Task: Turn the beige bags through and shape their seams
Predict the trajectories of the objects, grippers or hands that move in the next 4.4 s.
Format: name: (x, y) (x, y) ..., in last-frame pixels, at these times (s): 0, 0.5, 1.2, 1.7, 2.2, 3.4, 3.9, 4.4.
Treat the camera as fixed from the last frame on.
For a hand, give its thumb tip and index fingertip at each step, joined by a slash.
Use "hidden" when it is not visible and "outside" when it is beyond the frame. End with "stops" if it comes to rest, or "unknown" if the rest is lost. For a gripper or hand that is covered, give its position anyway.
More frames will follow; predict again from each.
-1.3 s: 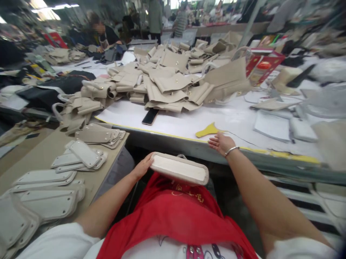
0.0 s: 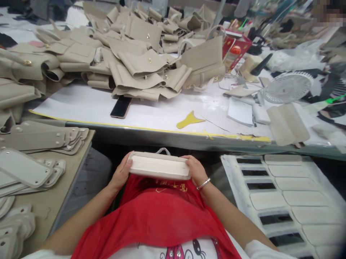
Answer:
studded beige base panel: (23, 167) (23, 167) (23, 167) (23, 167) (23, 167) (23, 167) outside outside
left hand: (131, 160)/(133, 152) (131, 159)/(133, 152) (138, 175)/(140, 151) (143, 177)/(147, 154) (151, 178)/(153, 156) (106, 164)/(96, 142) outside outside
right hand: (187, 162)/(181, 159) (187, 161)/(181, 157) (187, 181)/(181, 157) (181, 178)/(179, 158) (167, 179)/(165, 156) unknown

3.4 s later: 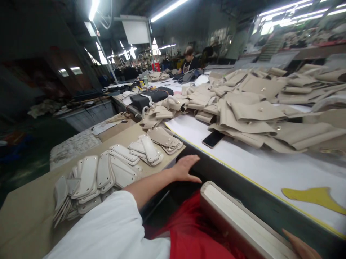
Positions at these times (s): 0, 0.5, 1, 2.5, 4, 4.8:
beige handbag: (243, 229) (243, 229) (243, 229) (243, 229) (236, 226) (241, 228)
studded beige base panel: (149, 147) (142, 143) (157, 141) (226, 213) (229, 216) (241, 224)
left hand: (195, 178)/(196, 158) (141, 142)/(142, 144) (165, 140)/(165, 139) (222, 192)/(212, 195) outside (221, 190)/(213, 189)

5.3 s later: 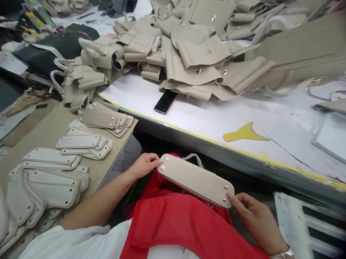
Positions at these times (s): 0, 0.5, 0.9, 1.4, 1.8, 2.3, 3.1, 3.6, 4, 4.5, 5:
studded beige base panel: (196, 181) (194, 179) (192, 180) (191, 178) (190, 178) (186, 175) (191, 179) (192, 180) (193, 177) (192, 178) (191, 179)
left hand: (163, 161)/(159, 167) (162, 161)/(158, 166) (162, 162)/(156, 166) (161, 162)/(157, 166) (161, 161)/(155, 165) (161, 163)/(156, 161) (183, 189)/(190, 165) (184, 192)/(189, 165) (187, 187)/(189, 164) (187, 176)/(189, 164) (183, 192)/(190, 166)
right hand: (229, 196)/(232, 207) (226, 194)/(231, 207) (224, 193)/(236, 205) (160, 173)/(167, 156) (160, 172)/(166, 157) (179, 187)/(185, 158) (197, 195)/(202, 171) (196, 194)/(203, 172) (195, 191)/(203, 171) (200, 181)/(202, 171) (193, 195)/(199, 170)

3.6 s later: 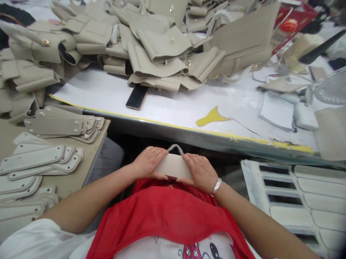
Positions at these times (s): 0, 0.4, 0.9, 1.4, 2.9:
left hand: (168, 179)/(169, 154) (170, 174)/(169, 153) (168, 164)/(169, 153) (167, 179)/(170, 154) (161, 182)/(169, 179)
right hand: (179, 178)/(182, 156) (178, 176)/(182, 156) (180, 165)/(181, 156) (176, 180)/(179, 156) (188, 185)/(177, 178)

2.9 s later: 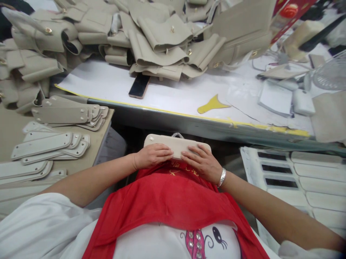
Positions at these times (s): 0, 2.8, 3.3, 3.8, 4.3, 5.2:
beige handbag: (177, 152) (186, 147) (165, 140) (144, 127) (80, 152) (169, 177)
studded beige base panel: (177, 147) (183, 144) (163, 139) (109, 141) outside (177, 169)
left hand: (166, 160)/(174, 159) (202, 158)/(209, 125) (185, 154)/(187, 125) (111, 122)/(111, 105) (38, 129)/(30, 118) (176, 148)/(166, 130)

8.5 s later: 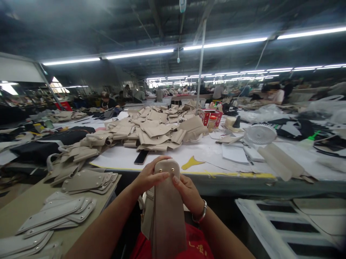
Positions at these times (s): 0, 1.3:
studded beige base panel: (169, 208) (173, 214)
left hand: (169, 173)/(169, 160) (179, 179)/(174, 170)
right hand: (174, 177)/(166, 180) (180, 174)/(181, 173)

